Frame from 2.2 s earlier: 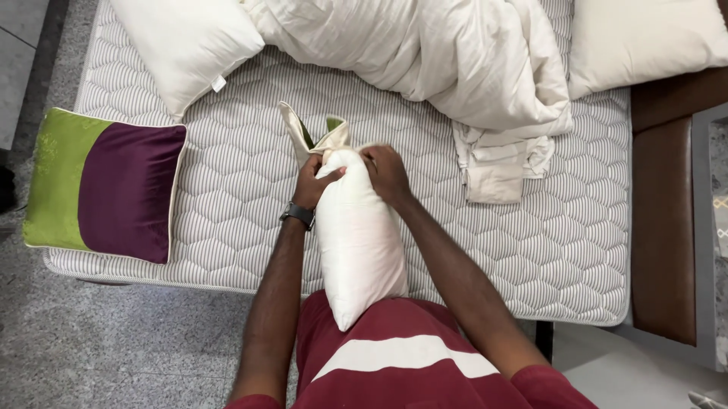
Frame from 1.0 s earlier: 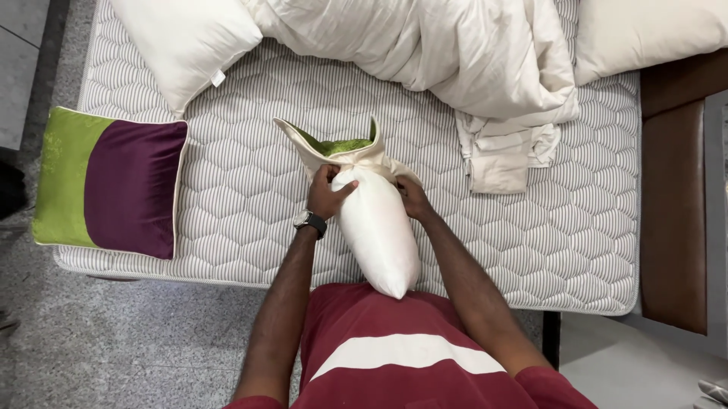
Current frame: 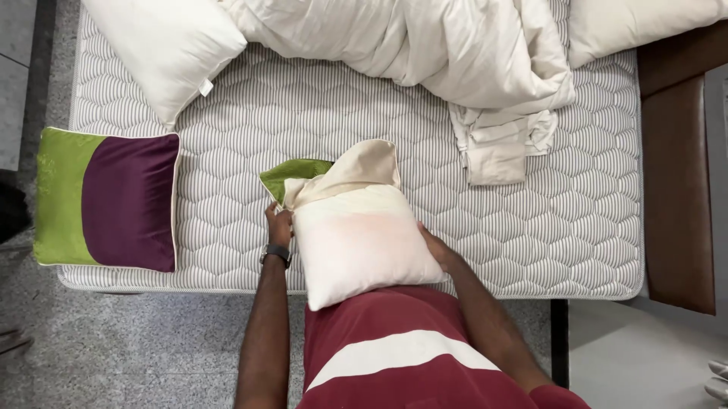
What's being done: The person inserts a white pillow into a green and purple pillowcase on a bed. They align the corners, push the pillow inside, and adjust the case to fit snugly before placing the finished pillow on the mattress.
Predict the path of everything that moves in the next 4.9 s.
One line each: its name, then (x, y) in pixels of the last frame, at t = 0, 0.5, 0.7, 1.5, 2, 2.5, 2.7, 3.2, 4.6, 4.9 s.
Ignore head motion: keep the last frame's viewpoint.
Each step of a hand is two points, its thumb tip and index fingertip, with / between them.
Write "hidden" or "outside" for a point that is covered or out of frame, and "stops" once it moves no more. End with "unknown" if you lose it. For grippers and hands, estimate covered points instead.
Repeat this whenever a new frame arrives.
small white pillow insert: (364, 244) (345, 230) (351, 231) (373, 241) (376, 242) (353, 225) (351, 225) (347, 233) (386, 242) (395, 242)
green and purple pillowcase: (336, 176) (344, 132) (371, 128) (399, 160) (394, 167) (372, 153) (367, 154) (367, 166) stops
left hand: (291, 209)/(285, 203) (325, 172)/(320, 152) (346, 159)/(346, 155) (389, 187)/(378, 186) (405, 198)/(389, 191) (368, 194)/(347, 163) (357, 192)/(341, 163) (350, 188)/(338, 168) (324, 210)/(321, 214) (360, 206)/(357, 198)
right hand: (419, 221)/(409, 230) (355, 227)/(364, 221) (349, 237)/(362, 234) (411, 191)/(424, 200) (420, 202)/(423, 186) (384, 177)/(389, 171) (377, 177)/(380, 168) (368, 207)/(368, 194) (406, 210)/(413, 202) (428, 204)/(443, 209)

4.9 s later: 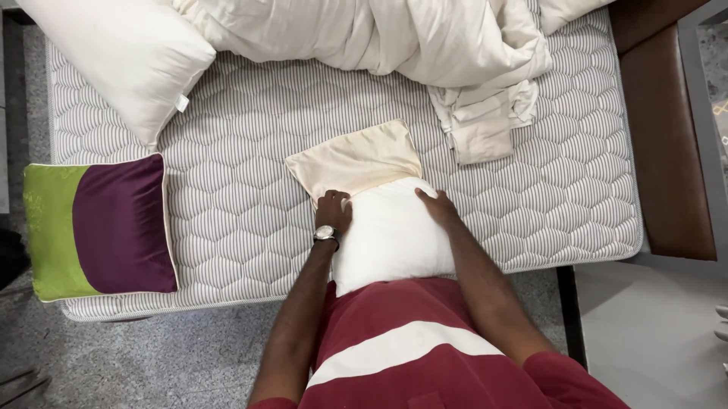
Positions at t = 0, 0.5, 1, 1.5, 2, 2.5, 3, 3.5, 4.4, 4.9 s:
small white pillow insert: (389, 233) (388, 230) (385, 231) (391, 227) (384, 217) (381, 212) (338, 229) (331, 240) (342, 266) (356, 265)
green and purple pillowcase: (355, 162) (353, 151) (363, 151) (358, 151) (356, 140) (347, 132) (315, 152) (326, 161) (321, 201) (331, 206)
left hand: (349, 204)/(345, 196) (370, 170)/(367, 158) (372, 171)/(368, 173) (378, 178)/(363, 170) (366, 163)/(354, 162) (364, 156)/(335, 158) (322, 180)/(295, 172) (313, 191)/(301, 180) (290, 233)/(293, 236) (284, 238)/(289, 232)
right hand: (415, 191)/(433, 194) (392, 188)/(405, 170) (382, 188)/(392, 175) (393, 163)/(394, 156) (402, 168)/(405, 160) (383, 160)/(386, 159) (345, 190)/(350, 192) (336, 225)/(337, 221) (341, 233)/(337, 227) (409, 213)/(413, 219)

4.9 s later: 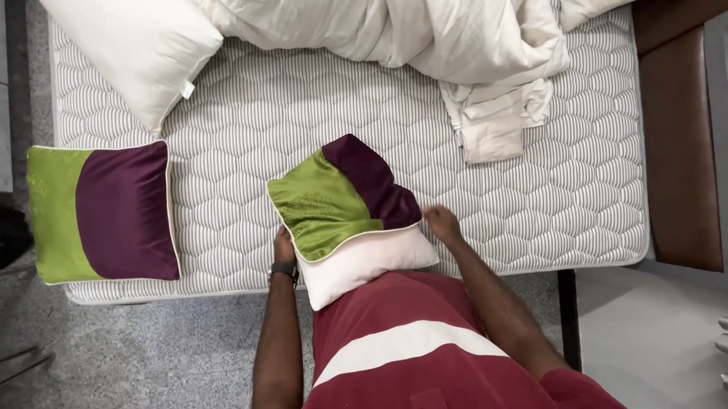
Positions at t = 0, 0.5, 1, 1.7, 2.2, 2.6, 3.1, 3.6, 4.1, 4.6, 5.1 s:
small white pillow insert: (364, 257) (363, 225) (360, 198) (367, 202) (372, 208) (358, 202) (361, 197) (366, 196) (355, 200) (355, 200) (340, 222)
green and purple pillowcase: (344, 195) (337, 162) (363, 122) (367, 119) (364, 127) (348, 123) (348, 119) (351, 118) (351, 124) (349, 126) (344, 156)
left hand: (293, 225)/(299, 218) (341, 201)/(322, 180) (350, 190)/(330, 169) (342, 181)/(338, 197) (354, 189)/(350, 202) (350, 193)/(322, 183) (355, 214)/(328, 182) (362, 206)/(341, 175) (343, 201)/(323, 173) (331, 206)/(310, 179) (295, 224)/(277, 212)
right hand: (422, 209)/(425, 216) (389, 202)/(389, 195) (338, 259)/(341, 245) (345, 214)/(348, 170) (351, 185)/(359, 159) (349, 181)/(344, 161) (370, 155)/(367, 138) (373, 149)/(375, 145) (362, 172)/(365, 171) (388, 167)/(390, 166) (382, 204)/(389, 198)

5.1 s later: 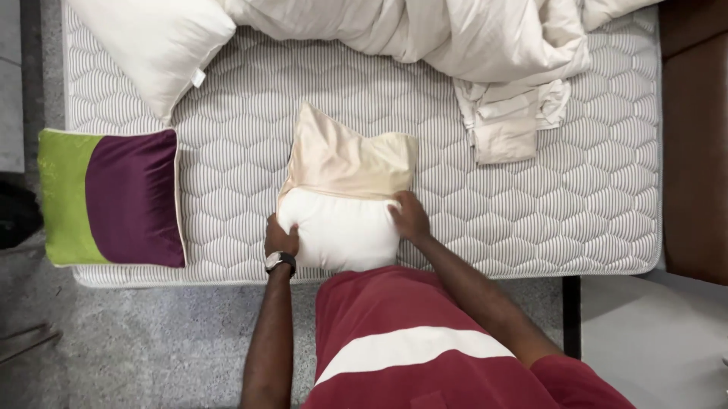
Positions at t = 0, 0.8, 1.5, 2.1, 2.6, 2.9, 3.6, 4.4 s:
small white pillow insert: (344, 225) (348, 227) (364, 212) (394, 206) (353, 208) (350, 208) (347, 211) (351, 206)
green and purple pillowcase: (347, 159) (344, 145) (352, 123) (386, 125) (377, 143) (377, 141) (378, 153) (389, 153)
left hand: (298, 227)/(280, 215) (317, 205)/(304, 204) (346, 188)/(342, 166) (425, 204)/(404, 171) (408, 231)/(406, 195) (406, 234)/(405, 197) (401, 233)/(396, 202) (401, 238)/(411, 204)
right hand: (386, 207)/(393, 200) (336, 207)/(348, 215) (369, 170)/(366, 149) (406, 163)/(403, 153) (420, 188)/(419, 174) (396, 185)/(398, 176) (399, 209)/(399, 202) (422, 204)/(439, 195)

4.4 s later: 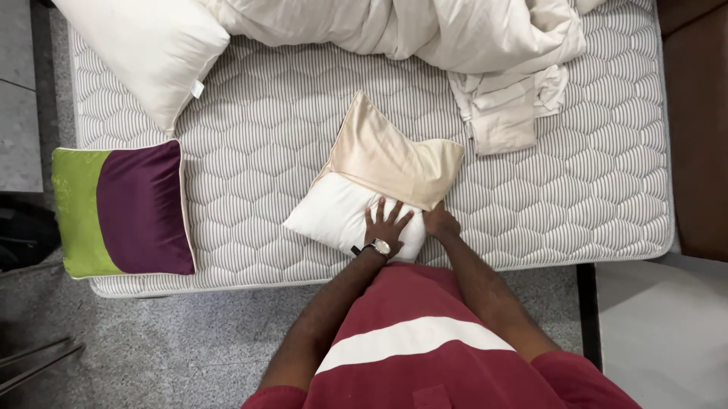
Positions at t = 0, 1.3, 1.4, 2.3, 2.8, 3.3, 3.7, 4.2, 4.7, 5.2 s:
small white pillow insert: (353, 214) (360, 219) (361, 218) (377, 192) (360, 207) (333, 191) (355, 219) (413, 228) (406, 239) (403, 201)
green and purple pillowcase: (389, 159) (391, 164) (391, 163) (374, 119) (383, 155) (369, 152) (359, 151) (363, 171) (366, 182) (359, 165)
left hand: (403, 245)/(412, 210) (393, 243)/(414, 238) (385, 247)/(410, 242) (393, 185)/(356, 152) (349, 185)/(335, 146) (333, 172)/(330, 159) (326, 191)/(319, 187) (359, 239)/(346, 205) (351, 260)/(355, 237) (394, 228)/(360, 185)
right hand: (424, 209)/(442, 199) (429, 233)/(426, 226) (432, 231)/(428, 228) (405, 173)/(403, 178) (380, 216)/(385, 223) (382, 232)/(383, 208) (379, 204)/(377, 188) (367, 233)/(372, 230) (456, 202)/(462, 194) (431, 176)/(425, 174)

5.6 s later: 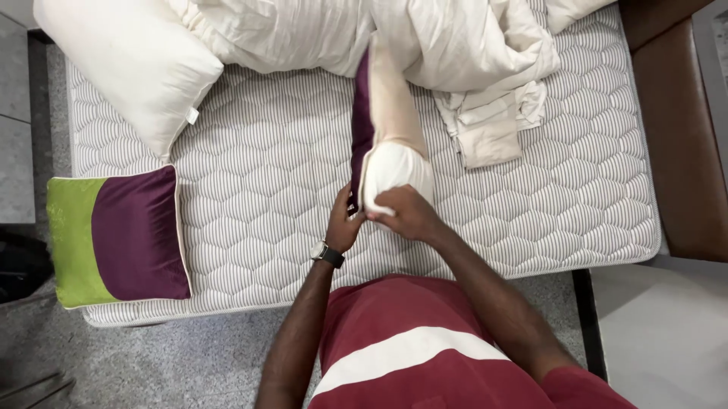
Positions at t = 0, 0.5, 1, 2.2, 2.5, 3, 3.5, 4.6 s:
small white pillow insert: (396, 176) (394, 196) (399, 194) (376, 209) (373, 202) (350, 202) (367, 201) (366, 200)
green and purple pillowcase: (382, 111) (363, 138) (365, 139) (342, 160) (339, 156) (345, 130) (351, 128) (362, 134)
left hand: (376, 212)/(363, 181) (341, 197)/(338, 195) (347, 195)/(350, 206) (316, 232)/(314, 234) (356, 224)/(342, 215) (346, 197)/(325, 175) (358, 189)/(349, 172) (348, 175)/(344, 173)
right hand: (370, 217)/(377, 211) (361, 251)/(356, 211) (361, 242)/(360, 195) (423, 184)/(443, 171) (411, 191)/(418, 200) (352, 222)/(364, 223) (379, 174)/(386, 155) (387, 207)/(387, 182)

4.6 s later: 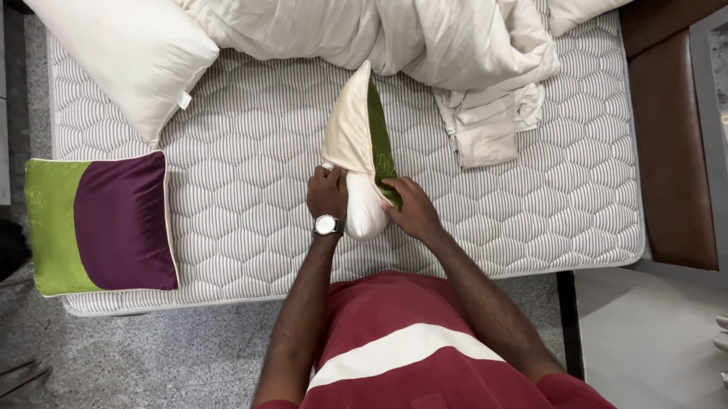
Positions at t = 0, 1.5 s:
small white pillow insert: (362, 199) (379, 247)
green and purple pillowcase: (359, 131) (365, 197)
left hand: (343, 173)/(340, 170) (353, 222)/(314, 184)
right hand: (383, 206)/(384, 181) (403, 290)/(388, 237)

